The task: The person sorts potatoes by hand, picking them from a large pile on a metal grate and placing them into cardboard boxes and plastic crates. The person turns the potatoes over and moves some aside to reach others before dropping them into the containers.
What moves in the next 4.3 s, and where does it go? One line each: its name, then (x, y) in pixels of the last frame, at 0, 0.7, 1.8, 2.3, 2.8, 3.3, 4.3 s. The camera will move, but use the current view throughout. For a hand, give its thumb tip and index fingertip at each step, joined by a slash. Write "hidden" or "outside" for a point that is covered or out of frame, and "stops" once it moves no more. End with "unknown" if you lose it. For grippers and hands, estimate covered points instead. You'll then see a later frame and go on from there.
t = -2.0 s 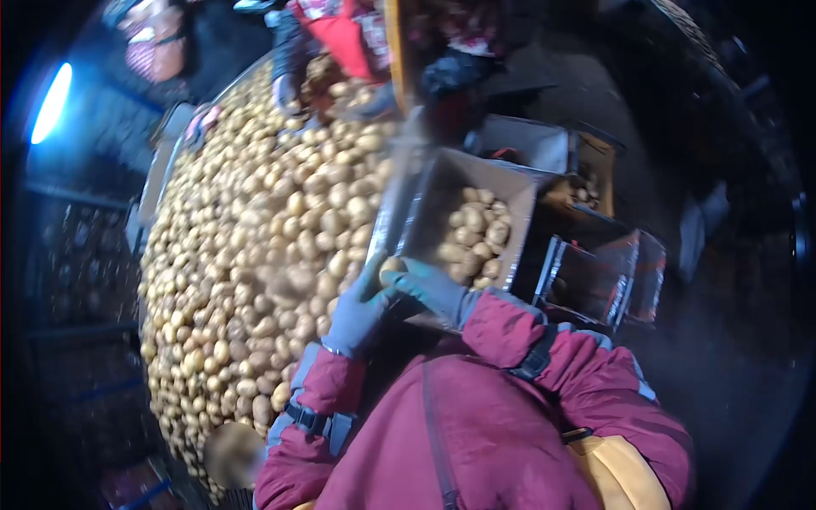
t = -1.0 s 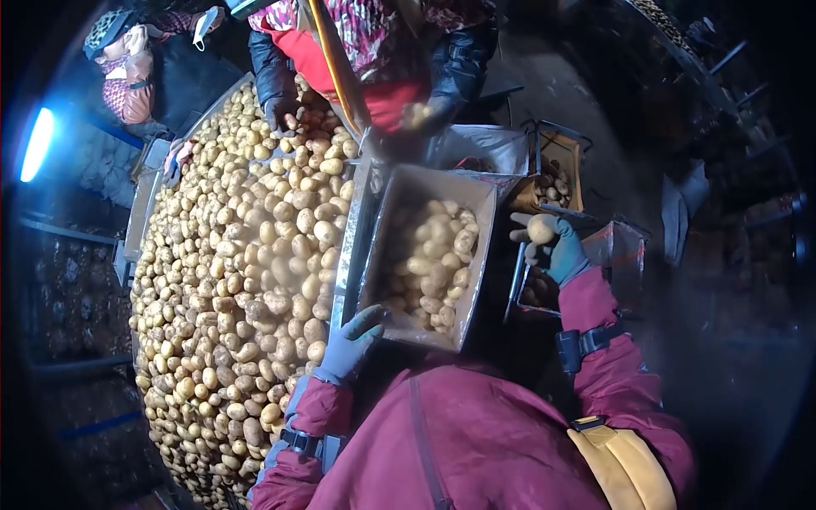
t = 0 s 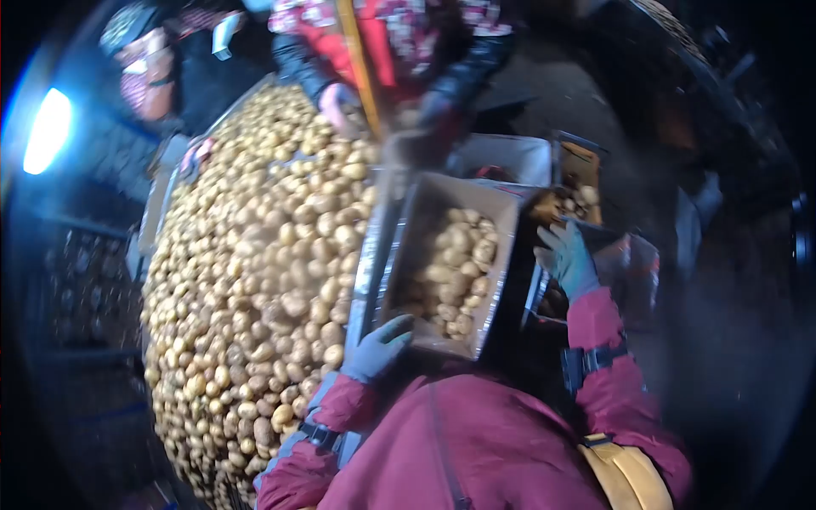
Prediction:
left hand: (408, 336)/(407, 318) (250, 322)/(227, 306) (268, 307)/(262, 294) (229, 282)/(215, 269) (258, 298)/(237, 280) (222, 301)/(215, 292) (244, 274)/(241, 262)
right hand: (572, 225)/(551, 227) (337, 253)/(333, 250) (323, 261)/(317, 245) stops

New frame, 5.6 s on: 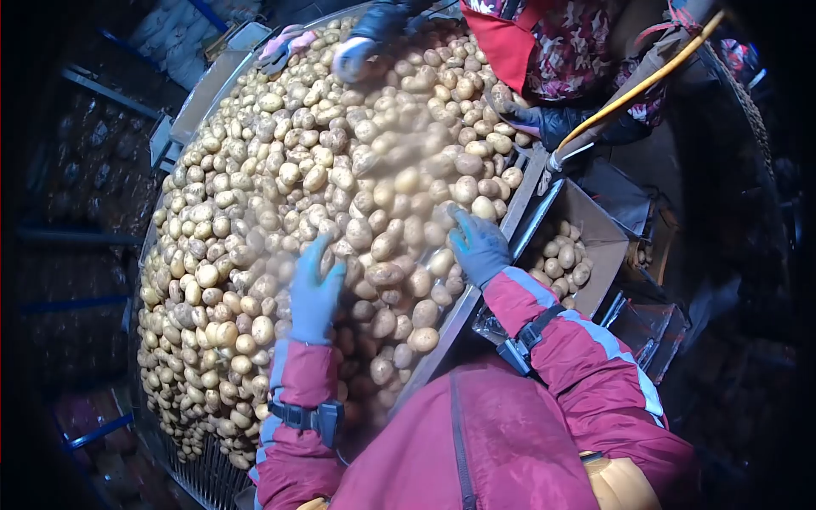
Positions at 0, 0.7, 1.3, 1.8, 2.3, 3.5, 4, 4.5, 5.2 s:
handful of potatoes: hidden hidden hidden (364, 133) hidden (425, 195) (429, 223) (445, 268) (511, 364)
left hand: (342, 266)/(328, 236) (333, 353)/(292, 328) (330, 350)/(291, 326) stops
right hand: (455, 234)/(453, 211) (459, 235)/(457, 214) (380, 174)/(366, 157) (364, 139)/(355, 130) (322, 137)/(316, 130) (424, 195)/(404, 177) (433, 204)/(405, 212) (442, 245)/(410, 261) (512, 359)/(496, 348)

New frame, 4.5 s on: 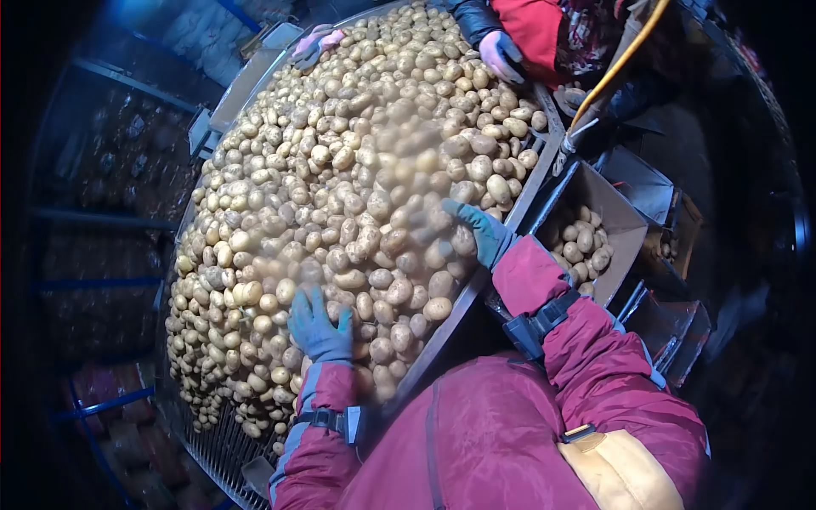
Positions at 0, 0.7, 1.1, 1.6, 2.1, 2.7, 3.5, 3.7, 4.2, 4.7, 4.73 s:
handful of potatoes: (450, 228) (518, 335) (585, 376) (655, 400) (685, 380) (682, 367) (693, 374) (696, 372) hidden hidden hidden
left hand: (345, 309)/(314, 285) (344, 309)/(317, 288) (343, 310)/(317, 289) (342, 306)/(315, 286) (355, 277)/(332, 254) (580, 284)/(585, 264) (574, 257)/(574, 250) (550, 265)/(547, 242) (556, 306)/(556, 295) (516, 315)/(516, 301) (512, 315)/(512, 302)
right hand: (446, 205)/(420, 222) (519, 328)/(504, 317) (600, 363)/(584, 353) (671, 388)/(662, 388) (698, 368)/(691, 369) (694, 353)/(685, 355) (703, 358)/(700, 359) (707, 358)/(703, 358) (684, 280)/(669, 273) (592, 231)/(593, 225) (588, 233)/(591, 225)

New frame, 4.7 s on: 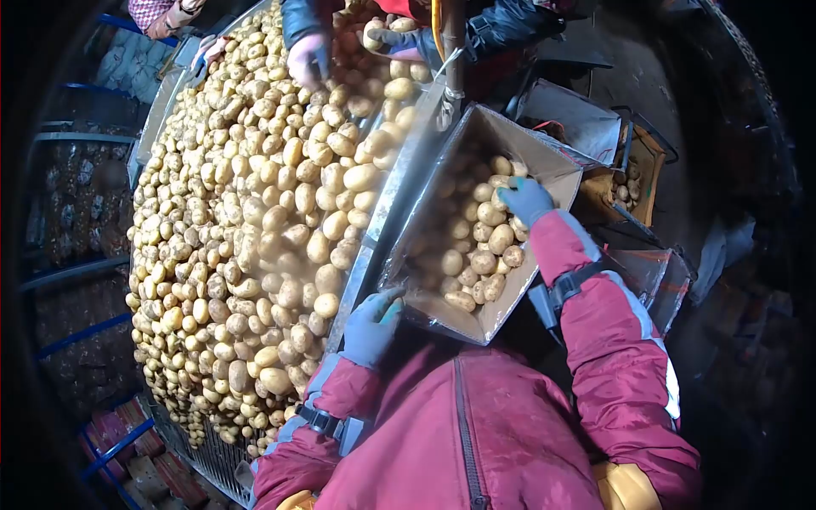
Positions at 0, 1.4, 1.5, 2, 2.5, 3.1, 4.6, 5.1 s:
left hand: (401, 305)/(400, 289) (400, 294)/(400, 278) (399, 300)/(399, 283) (308, 327)/(291, 311) (376, 186)/(364, 161) (326, 209)/(340, 208) (324, 176)/(274, 147) (269, 242)/(251, 229)
right hand: (497, 191)/(503, 179) (479, 207)/(473, 200) (470, 220)/(462, 215) (448, 282)/(438, 275) (464, 286)/(453, 282) (411, 244)/(396, 245) (395, 265)/(389, 270) (375, 277)/(370, 282)

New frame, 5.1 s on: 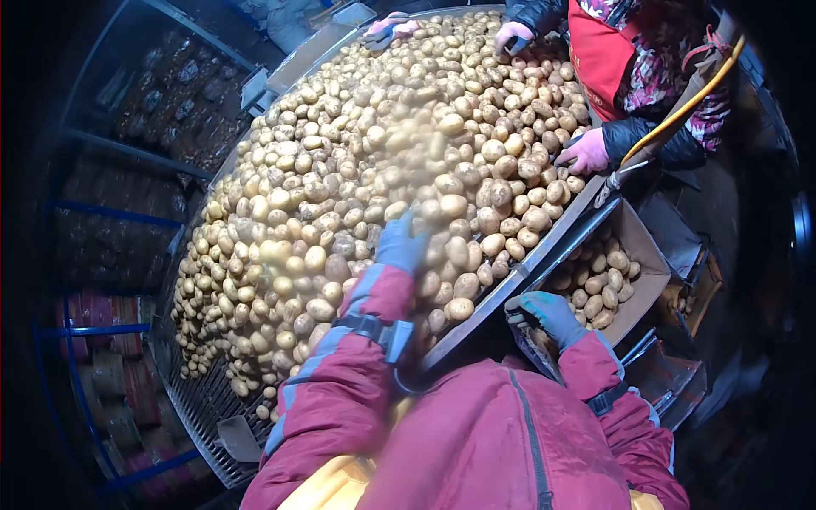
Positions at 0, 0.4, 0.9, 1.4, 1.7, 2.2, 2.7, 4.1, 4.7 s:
left hand: (427, 229)/(408, 209) (401, 219)/(393, 213) (472, 210)/(459, 190) (430, 176)/(419, 168) (451, 193)/(440, 194) (523, 262)/(533, 239) (600, 360)/(602, 340) (426, 250)/(414, 212) (487, 261)/(472, 254)
right hand: (522, 300)/(513, 303) (531, 306)/(522, 308) (543, 306)/(532, 310) (549, 300)/(536, 304) (540, 298)/(527, 303) (565, 300)/(550, 293) (633, 353)/(625, 345) (503, 330)/(493, 329) (519, 314)/(506, 313)

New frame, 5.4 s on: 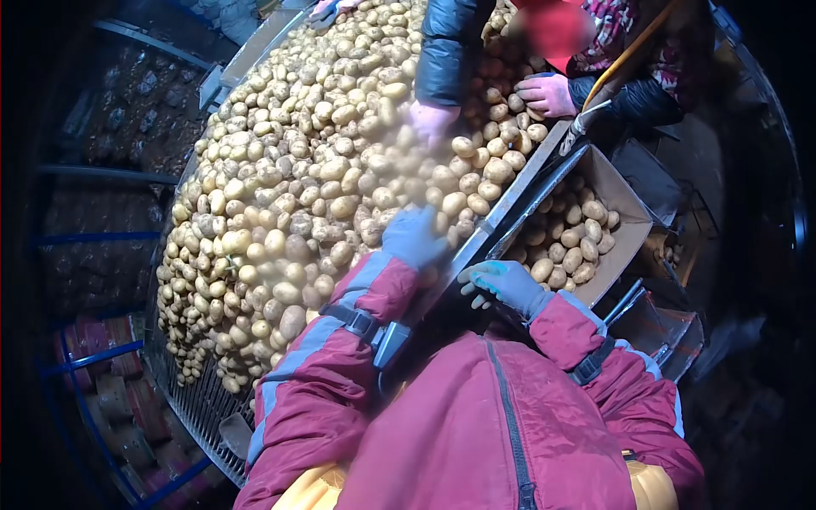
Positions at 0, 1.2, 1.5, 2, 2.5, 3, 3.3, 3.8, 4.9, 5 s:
oval tan potato: hidden hidden hidden (517, 273) (514, 270) (510, 289) (569, 294) hidden hidden hidden
large tan potato: hidden hidden hidden hidden (350, 158) (489, 260) (546, 272) hidden hidden hidden
left hand: (447, 236)/(434, 218) (433, 257)/(431, 228) (448, 255)/(443, 219) (365, 182)/(343, 162) (349, 149)/(359, 150) (483, 253)/(491, 249) (430, 258)/(415, 235) (444, 199)/(411, 164) (325, 257)/(304, 233) (349, 241)/(325, 218)
right hand: (475, 277)/(463, 277) (552, 260)/(538, 259) (525, 258)/(507, 261) (504, 257)/(490, 267) (501, 243)/(487, 265) (501, 258)/(480, 265) (553, 276)/(541, 267) (510, 239)/(496, 240) (464, 249)/(453, 254) (467, 250)/(456, 256)

